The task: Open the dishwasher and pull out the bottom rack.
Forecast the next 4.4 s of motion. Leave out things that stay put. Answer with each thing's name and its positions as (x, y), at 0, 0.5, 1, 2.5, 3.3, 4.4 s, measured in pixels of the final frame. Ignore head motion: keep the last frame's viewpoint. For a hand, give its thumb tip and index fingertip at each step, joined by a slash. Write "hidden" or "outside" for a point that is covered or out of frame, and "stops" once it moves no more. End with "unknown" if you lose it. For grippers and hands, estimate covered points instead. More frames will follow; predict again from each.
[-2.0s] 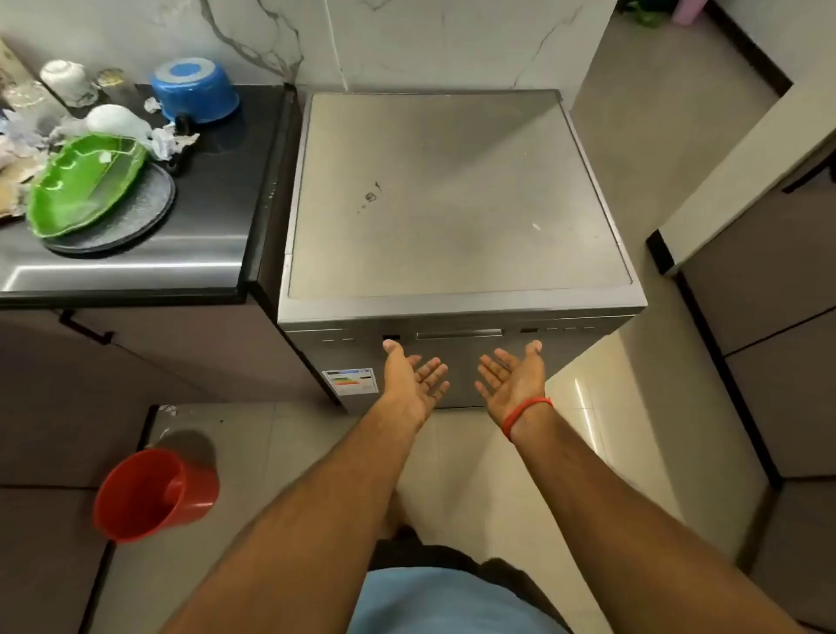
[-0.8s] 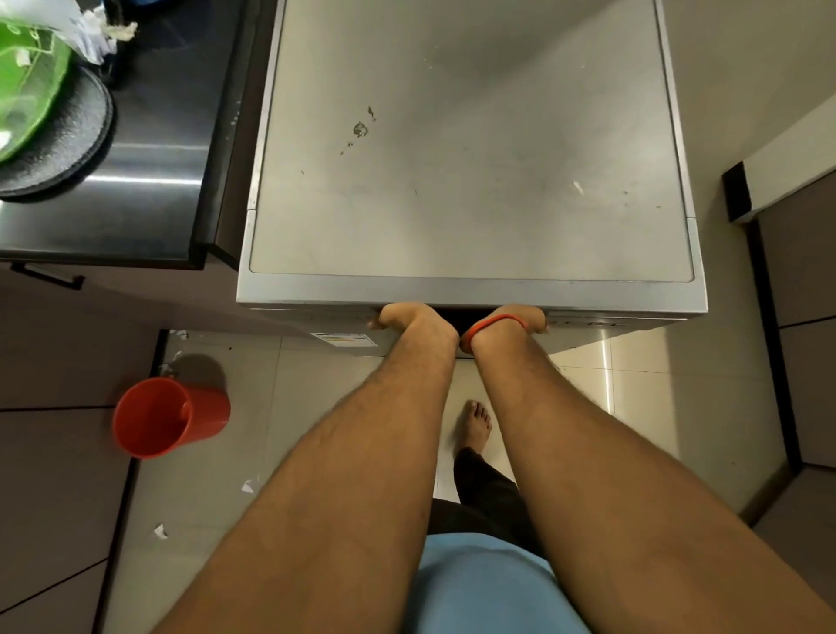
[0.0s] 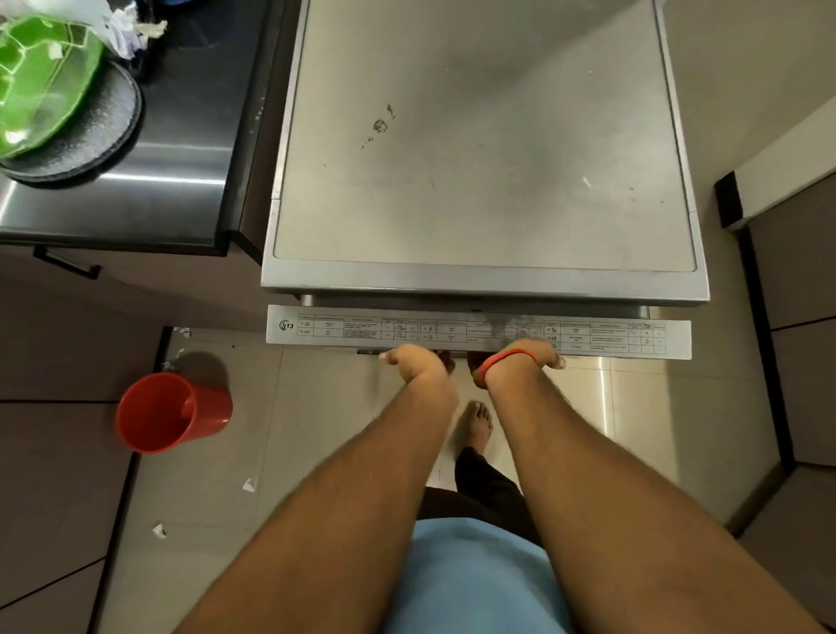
steel dishwasher door: hidden (471, 337) (479, 373) (448, 470) (443, 445) (442, 432)

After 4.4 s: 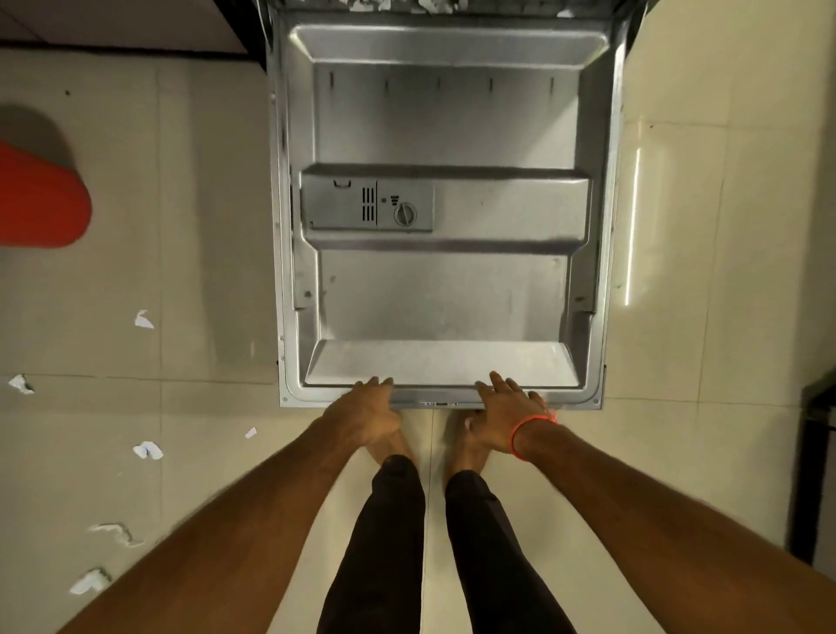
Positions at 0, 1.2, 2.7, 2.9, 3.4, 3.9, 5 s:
steel dishwasher door: (444, 216) (447, 244) stops
lower wire dish rack: hidden outside (456, 41) (456, 83) (454, 196) (454, 189) (453, 146)
left hand: (396, 415)/(388, 375) outside (369, 212)/(357, 147) (367, 260)/(358, 198) (364, 385)/(357, 326) (373, 396)/(361, 339) unknown
right hand: (470, 420)/(477, 376) (507, 9)/outside (509, 208)/(524, 158) (506, 260)/(521, 212) (499, 384)/(515, 333) (504, 385)/(523, 326) unknown

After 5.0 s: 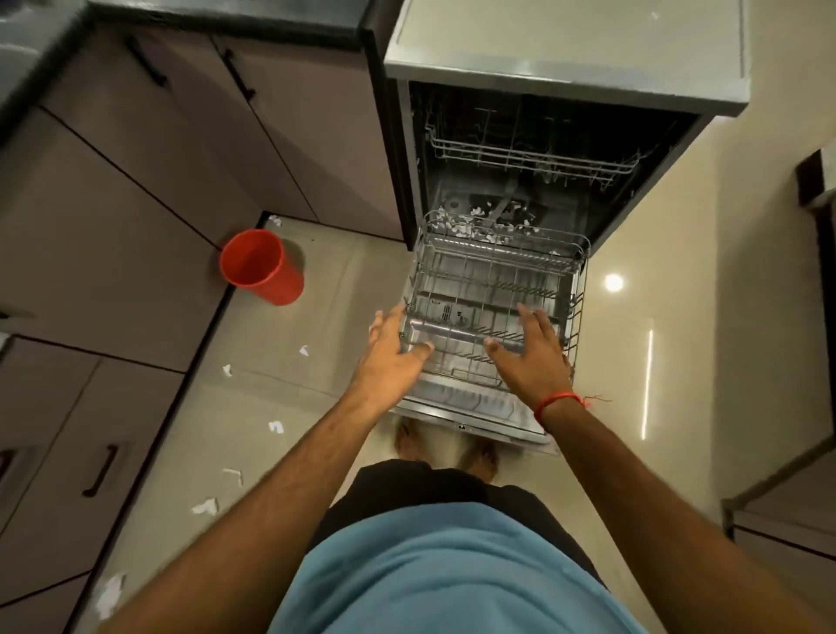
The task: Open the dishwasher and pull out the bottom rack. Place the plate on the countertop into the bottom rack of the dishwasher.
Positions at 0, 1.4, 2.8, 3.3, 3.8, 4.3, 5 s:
left hand: (431, 340)/(402, 298) (76, 167)/(51, 125) outside outside outside outside outside
right hand: (487, 337)/(521, 300) (132, 157)/(176, 119) outside outside outside outside outside

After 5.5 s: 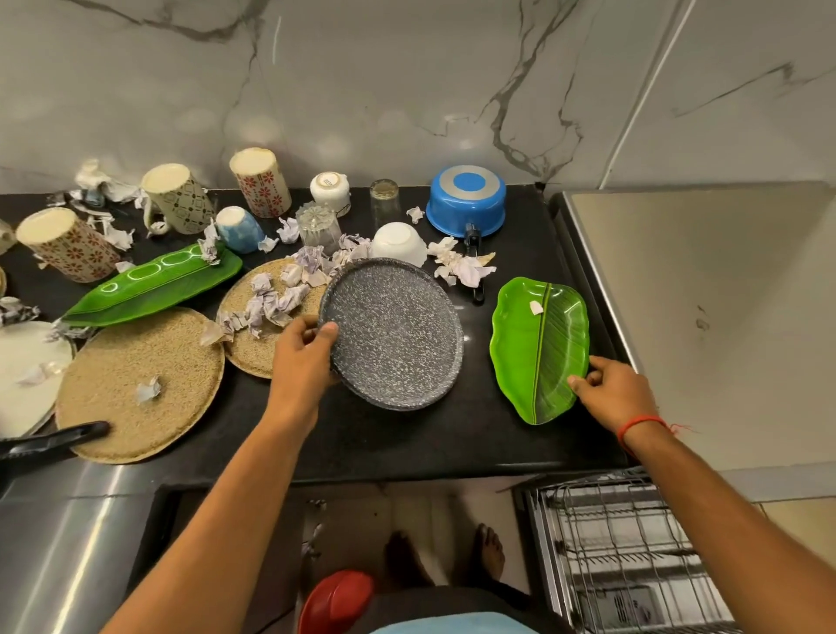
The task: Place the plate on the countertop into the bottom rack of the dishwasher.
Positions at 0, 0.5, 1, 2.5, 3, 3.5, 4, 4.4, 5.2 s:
grey speckled plate: (391, 333) (497, 327) (734, 529) outside outside outside outside stops
left hand: (332, 322)/(335, 323) (426, 309)/(435, 307) (698, 482)/(718, 490) outside outside (817, 607)/(835, 611) (825, 621)/(820, 607) outside outside
right hand: (570, 379)/(577, 377) (641, 358)/(624, 356) outside outside outside outside outside outside outside

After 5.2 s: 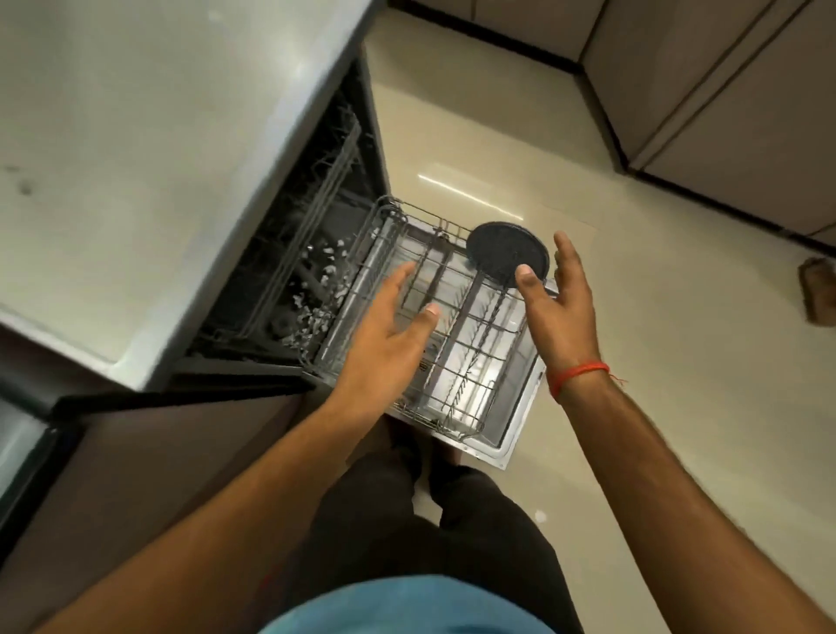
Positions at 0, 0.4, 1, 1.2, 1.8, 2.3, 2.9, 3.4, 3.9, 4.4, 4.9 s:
tan speckled plate: hidden hidden outside outside outside outside outside outside outside outside (228, 323)
left hand: (438, 302)/(416, 254) (176, 331)/(128, 268) outside outside outside outside outside outside outside outside (130, 255)/(165, 220)
right hand: (523, 267)/(558, 230) (305, 267)/(305, 216) outside outside outside outside outside outside outside outside (454, 286)/(431, 260)

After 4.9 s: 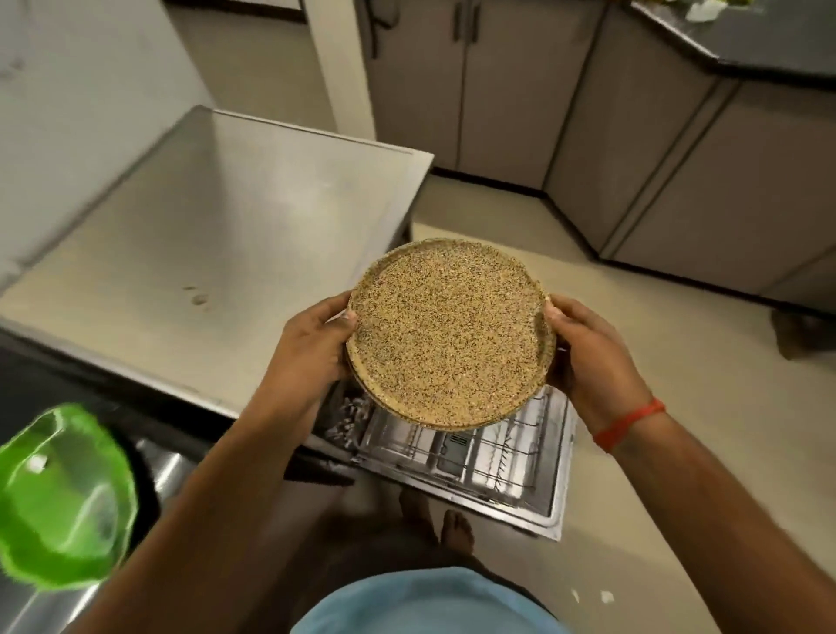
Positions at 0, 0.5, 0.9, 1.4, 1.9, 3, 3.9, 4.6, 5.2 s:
tan speckled plate: (449, 333) (539, 334) (523, 356) (531, 314) (531, 318) (533, 318) (533, 318) hidden hidden
left hand: (348, 318)/(365, 296) (473, 328)/(479, 318) (474, 366)/(476, 361) (491, 313)/(492, 311) (491, 313)/(492, 309) (496, 330)/(486, 311) (434, 324)/(407, 290) outside outside
right hand: (547, 312)/(529, 301) (603, 358)/(597, 343) (561, 382)/(556, 381) (568, 332)/(562, 332) (567, 338)/(558, 336) (539, 344)/(556, 330) (478, 298)/(486, 269) outside outside

